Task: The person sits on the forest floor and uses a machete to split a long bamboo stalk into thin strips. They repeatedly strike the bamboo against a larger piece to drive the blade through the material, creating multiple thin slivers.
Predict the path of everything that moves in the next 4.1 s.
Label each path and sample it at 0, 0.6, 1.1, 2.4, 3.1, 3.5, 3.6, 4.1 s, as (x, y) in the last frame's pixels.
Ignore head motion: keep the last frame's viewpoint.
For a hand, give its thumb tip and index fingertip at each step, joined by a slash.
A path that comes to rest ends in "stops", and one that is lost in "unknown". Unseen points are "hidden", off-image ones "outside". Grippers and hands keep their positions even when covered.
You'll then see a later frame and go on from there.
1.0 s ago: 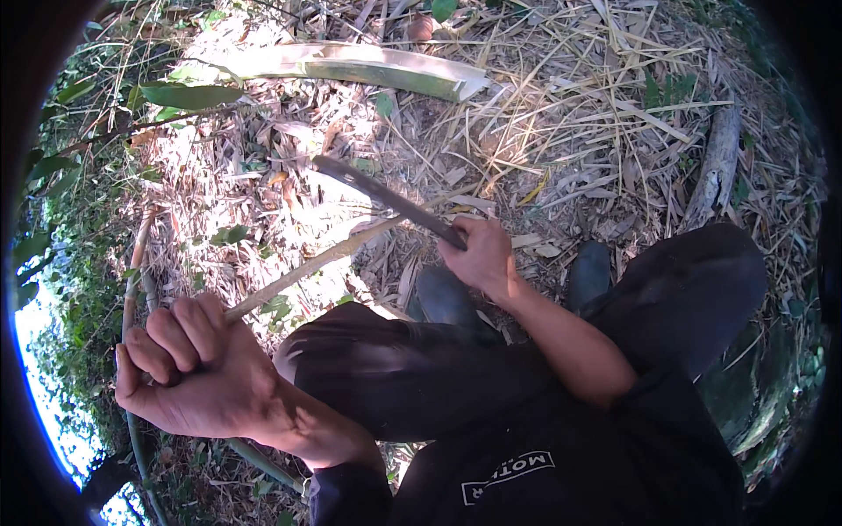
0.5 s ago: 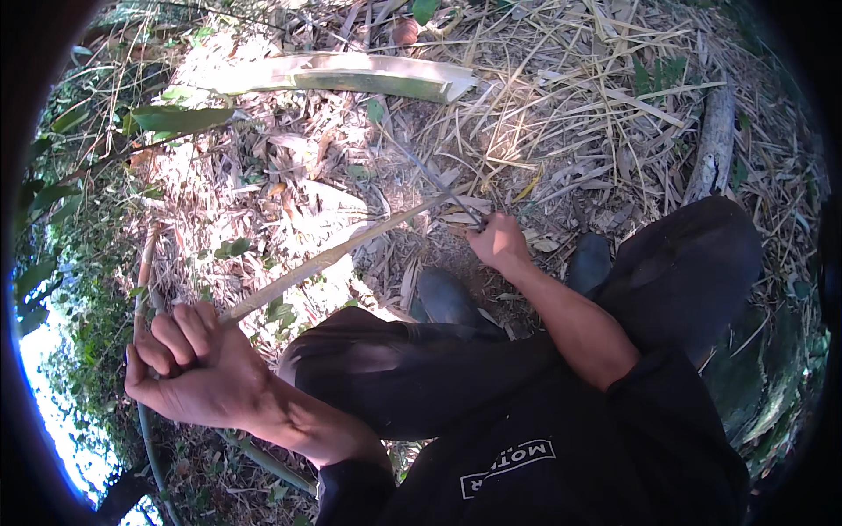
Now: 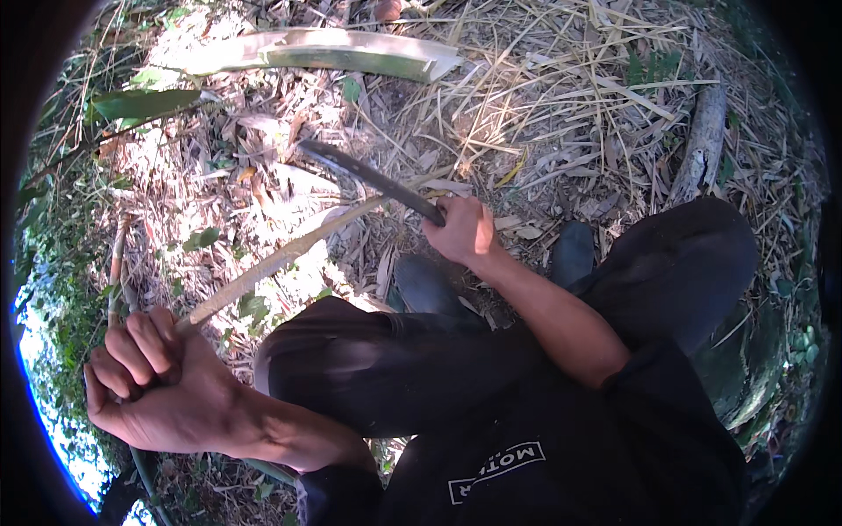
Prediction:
thin bamboo strip: (293, 250) (304, 239) (299, 243) (284, 248) (281, 257) (278, 275) (256, 275) (194, 194)
machete with pale handle: (388, 187) (455, 181) (464, 189) (385, 183) (418, 178) (459, 176) (460, 175) (456, 185)
left hand: (93, 360)/(135, 393) (87, 343)/(128, 380) (80, 347)/(123, 377) (106, 368)/(136, 386) (106, 385)/(137, 396) (116, 438)/(144, 446) (123, 464)/(150, 467) (129, 432)/(130, 417)
right hand: (438, 220)/(452, 216) (475, 222)/(487, 221) (485, 223)/(498, 222) (422, 223)/(434, 220) (454, 214)/(469, 212) (473, 210)/(482, 214) (473, 209)/(483, 214) (462, 208)/(483, 211)

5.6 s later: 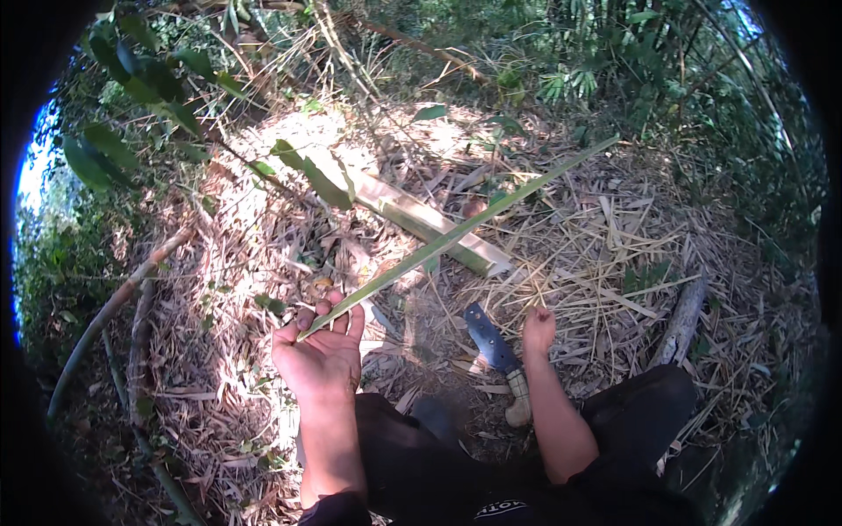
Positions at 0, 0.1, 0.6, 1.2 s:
thin bamboo strip: (450, 238) (459, 240) (528, 244) (532, 228)
left hand: (294, 320)/(303, 324) (295, 321)/(305, 324) (311, 319)/(318, 323) (320, 319)/(331, 316)
right hand: (527, 306)/(537, 309) (573, 236)/(561, 239) (657, 192)/(644, 193) (693, 203)/(675, 204)

